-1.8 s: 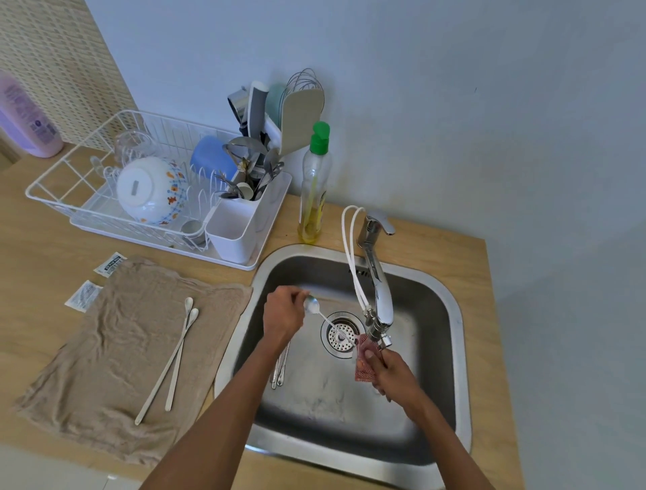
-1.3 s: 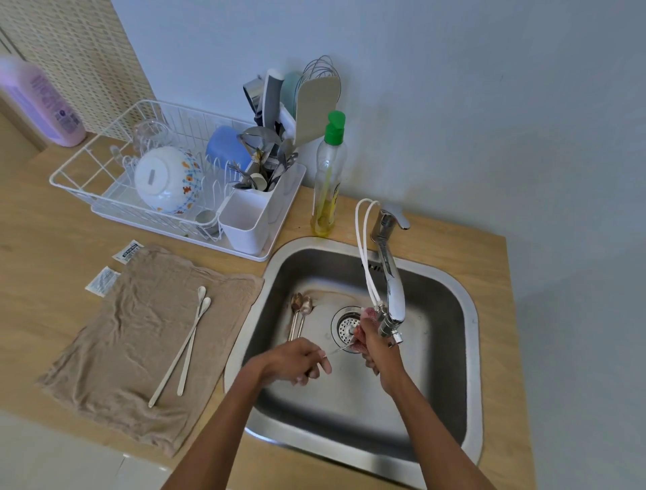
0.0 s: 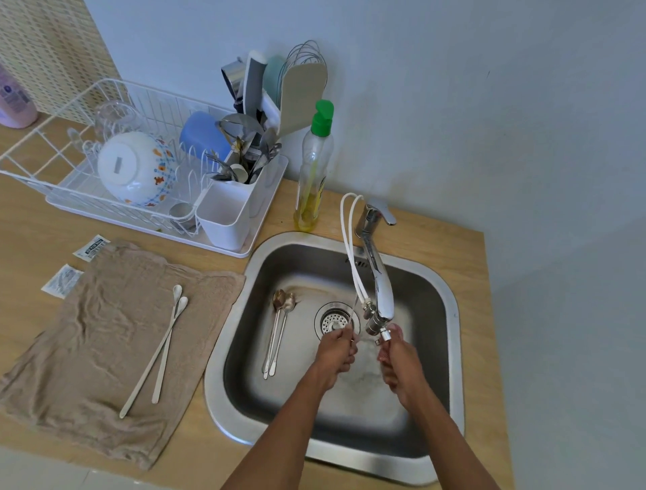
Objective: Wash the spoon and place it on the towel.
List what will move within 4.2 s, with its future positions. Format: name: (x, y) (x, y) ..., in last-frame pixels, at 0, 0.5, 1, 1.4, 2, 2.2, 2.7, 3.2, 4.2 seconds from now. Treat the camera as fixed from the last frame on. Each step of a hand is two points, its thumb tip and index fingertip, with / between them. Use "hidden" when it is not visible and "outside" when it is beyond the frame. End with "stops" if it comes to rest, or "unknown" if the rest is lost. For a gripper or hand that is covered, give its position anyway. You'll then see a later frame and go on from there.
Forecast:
pink scrubbing sponge: (372, 342) (383, 356) (394, 370) (387, 377) (387, 400) (391, 390) (403, 384) (397, 390) (353, 368)
long metal spoon: (352, 336) (354, 330) (359, 334) (344, 352) (341, 358) (354, 336) (361, 338) (340, 361) (230, 334)
left hand: (349, 327)/(358, 342) (359, 331)/(371, 341) (359, 352)/(374, 355) (348, 367)/(359, 378) (357, 367)/(340, 382) (357, 346)/(350, 357) (372, 335)/(362, 345) (354, 361)/(343, 372) (214, 338)/(213, 342)
right hand: (393, 326)/(382, 350) (394, 336)/(380, 355) (401, 354)/(385, 372) (394, 363)/(377, 379) (397, 374)/(380, 390) (400, 370)/(382, 389) (410, 369)/(390, 384) (403, 370)/(387, 392) (349, 354)/(340, 374)

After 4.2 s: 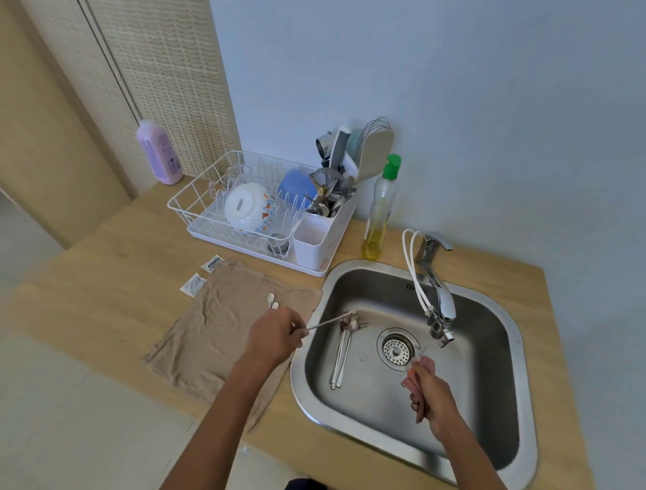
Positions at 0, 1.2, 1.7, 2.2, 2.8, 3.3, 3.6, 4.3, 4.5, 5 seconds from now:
pink scrubbing sponge: (417, 378) (387, 362) (390, 367) (388, 355) (381, 333) (369, 344) (365, 348) (362, 352) (371, 334) (370, 341)
long metal spoon: (316, 326) (260, 325) stops
long metal spoon: (346, 351) (346, 351) (346, 351) (349, 359) (359, 354) (354, 342) (353, 340) (348, 342) (351, 337) (348, 346)
left hand: (305, 327)/(303, 330) (355, 320)/(349, 316) (350, 335)/(346, 337) (354, 331)/(351, 331) (354, 344)/(363, 354) (347, 322)/(343, 331) (341, 320)/(339, 326) (344, 327)/(332, 328) (347, 323)/(334, 330) (338, 334)/(329, 346)
right hand: (413, 363)/(404, 384) (403, 347)/(399, 344) (404, 352)/(397, 350) (399, 340)/(384, 345) (402, 325)/(382, 325) (367, 336)/(361, 337) (359, 342)/(357, 352) (360, 344)/(353, 348) (367, 327)/(364, 336) (368, 333)/(363, 340)

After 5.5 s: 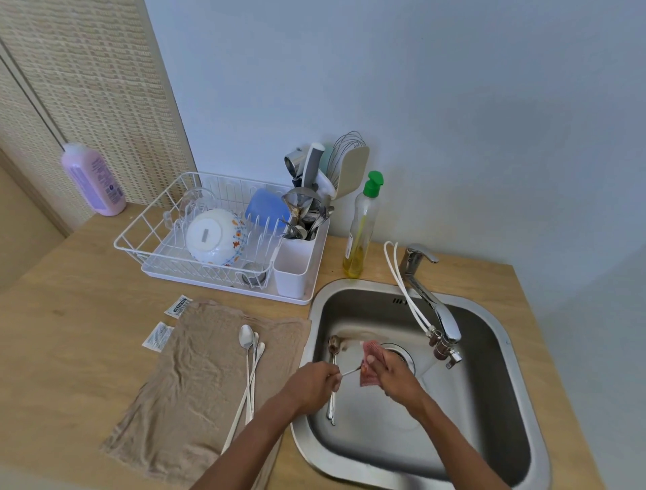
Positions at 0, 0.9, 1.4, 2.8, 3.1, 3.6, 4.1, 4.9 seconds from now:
pink scrubbing sponge: (370, 364) (374, 373) (370, 361) (373, 376) (375, 384) (372, 393) (433, 406) (467, 400)
long metal spoon: (343, 375) (351, 387) (358, 395) (385, 395) (367, 370) (357, 370) (359, 374) (416, 375)
left hand: (338, 373)/(333, 390) (342, 386)/(345, 408) (353, 415)/(355, 443) (358, 344)/(357, 349) (337, 321)/(337, 324) (333, 332)/(335, 337) (359, 331)/(360, 340) (427, 373)/(432, 365)
right hand: (368, 354)/(362, 355) (376, 362)/(365, 368) (372, 358)/(363, 356) (373, 370)/(363, 382) (370, 374)/(367, 393) (367, 383)/(365, 403) (434, 398)/(425, 416) (471, 391)/(461, 406)

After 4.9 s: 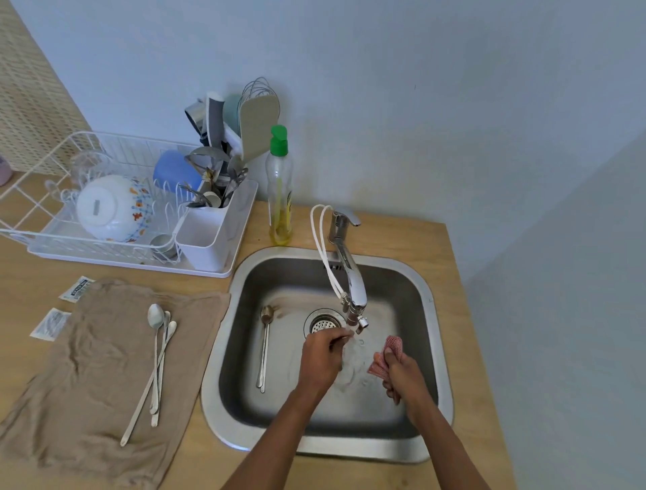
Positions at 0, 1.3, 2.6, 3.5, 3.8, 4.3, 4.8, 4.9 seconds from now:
pink scrubbing sponge: (386, 359) (387, 352) (328, 358) (318, 377) (309, 372) (309, 346) (309, 345) (305, 365)
long metal spoon: (339, 339) (328, 335) hidden (166, 370) stops
long metal spoon: (263, 348) (263, 348) (263, 348) (265, 333) (266, 338) (283, 367) (281, 360) (277, 362)
left hand: (346, 338)/(352, 329) (330, 331)/(340, 324) (182, 309)/(177, 303) (264, 334)/(259, 334) (265, 346)/(267, 347) (276, 370)/(287, 382) (277, 357)/(273, 372) (272, 355)/(266, 363)
right hand: (389, 351)/(379, 365) (390, 345)/(381, 358) (336, 340)/(332, 338) (329, 352)/(326, 364) (321, 343)/(313, 360) (321, 329)/(304, 334) (307, 346)/(299, 346) (304, 363)/(295, 366)

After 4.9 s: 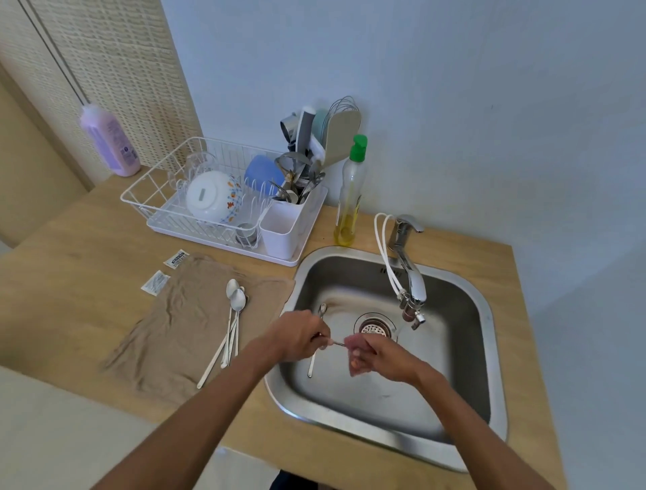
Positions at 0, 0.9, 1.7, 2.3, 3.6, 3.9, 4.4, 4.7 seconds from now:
pink scrubbing sponge: (357, 354) (357, 363) (365, 333) (370, 335) (380, 346) (387, 337) (396, 342) (408, 352)
long metal spoon: (334, 343) (329, 347) (336, 343) (358, 373) (377, 339) (381, 325) (337, 307) (376, 343)
left hand: (330, 336)/(322, 343) (330, 341)/(320, 352) (327, 336)/(326, 357) (355, 383)/(353, 410) (352, 307)/(355, 316) (376, 310)/(383, 318) (328, 290)/(337, 298) (377, 334)/(385, 333)
right hand: (356, 351)/(348, 352) (353, 355)/(346, 363) (365, 324)/(355, 333) (371, 328)/(361, 326) (380, 338)/(377, 353) (387, 330)/(380, 342) (393, 324)/(391, 344) (413, 330)/(405, 344)

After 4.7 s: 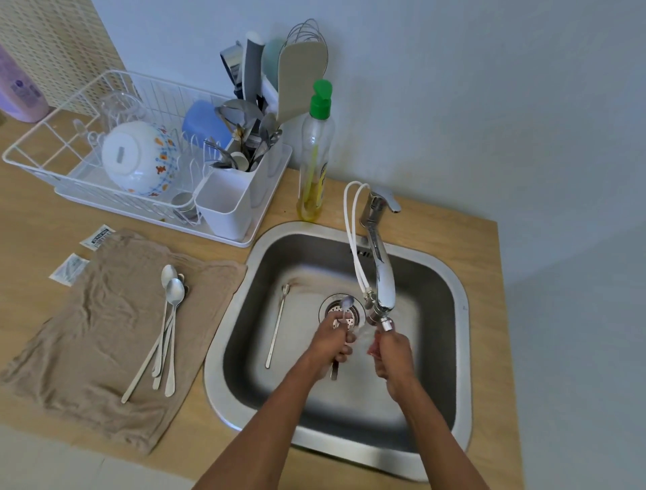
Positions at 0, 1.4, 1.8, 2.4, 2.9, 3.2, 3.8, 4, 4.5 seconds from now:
pink scrubbing sponge: (373, 348) (395, 367) (391, 373) (399, 377) (377, 370) (343, 349) (335, 346) (333, 355) (337, 363)
long metal spoon: (339, 336) (352, 367) (339, 360) (338, 347) (303, 335) (217, 322) (177, 329) stops
slim metal spoon with small bowl: (277, 326) (277, 326) (277, 326) (277, 326) (277, 326) (277, 326) (277, 326) (277, 326) (281, 312)
left hand: (342, 325)/(351, 323) (352, 359)/(364, 351) (348, 355)/(357, 331) (336, 343)/(366, 320) (314, 327)/(321, 329) (226, 312)/(231, 320) (239, 285)/(239, 288) (279, 312)/(277, 302) (277, 321)/(276, 320)
right hand: (381, 323)/(371, 339) (398, 351)/(393, 377) (394, 356)/(387, 379) (404, 361)/(392, 380) (378, 344)/(367, 367) (349, 323)/(341, 332) (346, 325)/(340, 328) (347, 335)/(344, 336) (351, 338)/(350, 342)

